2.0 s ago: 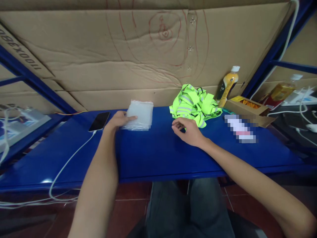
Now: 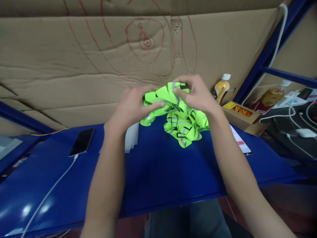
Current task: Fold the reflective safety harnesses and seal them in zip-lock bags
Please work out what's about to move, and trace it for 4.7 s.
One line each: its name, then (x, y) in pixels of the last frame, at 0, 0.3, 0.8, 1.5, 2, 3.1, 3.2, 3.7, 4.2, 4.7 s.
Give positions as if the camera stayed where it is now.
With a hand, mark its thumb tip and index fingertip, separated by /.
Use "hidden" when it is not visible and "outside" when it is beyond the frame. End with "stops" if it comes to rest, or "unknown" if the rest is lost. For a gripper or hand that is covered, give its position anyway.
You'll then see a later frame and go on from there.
neon green reflective safety harness: (162, 99) (159, 96) (157, 107) (165, 104) (165, 93) (159, 111) (159, 109) (168, 120) (187, 71) (179, 121)
left hand: (167, 105)/(163, 94) (156, 90)/(149, 88) (149, 98)/(166, 85) (165, 106)/(159, 99) (158, 97)/(150, 86) unknown
right hand: (173, 90)/(169, 89) (169, 85)/(159, 80) (165, 109)/(164, 102) (174, 108)/(190, 99) (178, 90)/(182, 84) (174, 100)/(183, 102) (176, 100)/(186, 102) (172, 115)/(180, 116) (195, 65)/(196, 69) (167, 92)/(175, 99)

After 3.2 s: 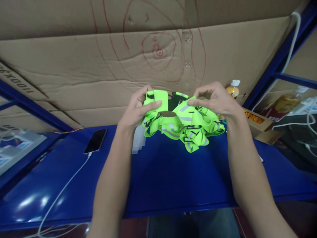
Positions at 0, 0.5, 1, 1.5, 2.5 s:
neon green reflective safety harness: (169, 113) (177, 124) (196, 78) (188, 125) (173, 111)
left hand: (166, 103)/(151, 102) (178, 116)/(172, 106) (170, 110)/(160, 118) (183, 112)/(187, 102) (107, 76)/(105, 82)
right hand: (185, 105)/(195, 107) (181, 119)/(188, 120) (205, 72)/(205, 76) (178, 97)/(185, 104) (256, 59)/(246, 58)

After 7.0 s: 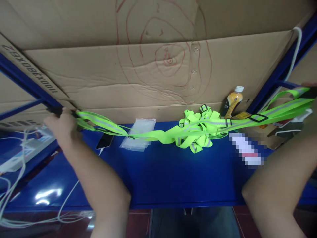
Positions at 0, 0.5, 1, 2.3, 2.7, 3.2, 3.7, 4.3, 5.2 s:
neon green reflective safety harness: (175, 142) (183, 154) (186, 148) (186, 141) (184, 135) (185, 137) (184, 135) (184, 132) (185, 131)

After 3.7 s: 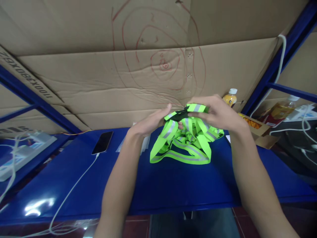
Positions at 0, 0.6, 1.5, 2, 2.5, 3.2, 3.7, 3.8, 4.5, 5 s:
neon green reflective safety harness: (180, 138) (180, 134) (181, 133) (177, 128) (176, 126) (176, 120) (172, 122) (173, 121) (173, 120) (176, 132)
left hand: (176, 105)/(181, 125) (180, 126)/(172, 124) (179, 110)/(174, 120) (177, 124)/(171, 118) (178, 114)/(175, 116) (176, 105)/(172, 115) (175, 119)/(172, 108) (179, 121)/(174, 108) (183, 125)/(178, 109) (184, 132)/(181, 120)
right hand: (188, 116)/(188, 116) (183, 135)/(176, 119) (185, 123)/(190, 122) (179, 124)/(173, 112) (186, 113)/(173, 115) (183, 114)/(180, 113) (175, 127)/(171, 106) (177, 128)/(174, 112) (172, 129)/(174, 111) (183, 125)/(171, 125)

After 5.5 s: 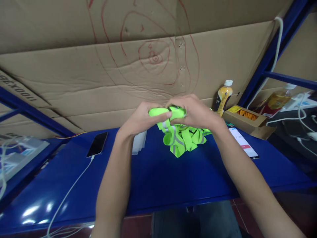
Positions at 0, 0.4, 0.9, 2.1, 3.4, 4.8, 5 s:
neon green reflective safety harness: (171, 125) (170, 128) (169, 132) (170, 114) (176, 129) (176, 147) (176, 147)
left hand: (173, 116)/(163, 120) (176, 124)/(161, 126) (172, 109)/(159, 124) (180, 117)/(175, 98) (180, 144)/(178, 127) (170, 132)/(178, 138) (174, 139)/(175, 139)
right hand: (169, 121)/(167, 114) (170, 124)/(167, 116) (170, 128)/(173, 124) (172, 93)/(179, 107) (179, 141)/(175, 128) (176, 157)/(175, 143) (177, 156)/(174, 140)

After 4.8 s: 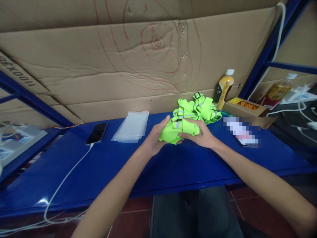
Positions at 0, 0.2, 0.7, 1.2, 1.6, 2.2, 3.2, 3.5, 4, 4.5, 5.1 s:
neon green reflective safety harness: (177, 130) (178, 130) (178, 132) (182, 131) (180, 134) (181, 136) (182, 127) (182, 128) (186, 125) stops
single clear zip-lock bag: hidden hidden hidden hidden hidden hidden (137, 123) (140, 116) (153, 124) stops
left hand: (172, 114)/(179, 123) (175, 121)/(176, 124) (177, 127)/(180, 123) (177, 127)/(180, 121) (175, 128)/(176, 129) (176, 126)/(179, 127) (150, 121)/(131, 114) (145, 118)/(135, 107) (153, 131)/(158, 114) (164, 126)/(159, 127) (159, 125)/(158, 127)
right hand: (178, 139)/(176, 126) (178, 138)/(176, 124) (179, 125)/(175, 120) (180, 132)/(180, 123) (178, 128)/(175, 121) (176, 131)/(177, 124) (181, 128)/(182, 119) (181, 131)/(181, 121) (185, 125)/(187, 116) (184, 126)/(187, 117) (183, 127)/(185, 118)

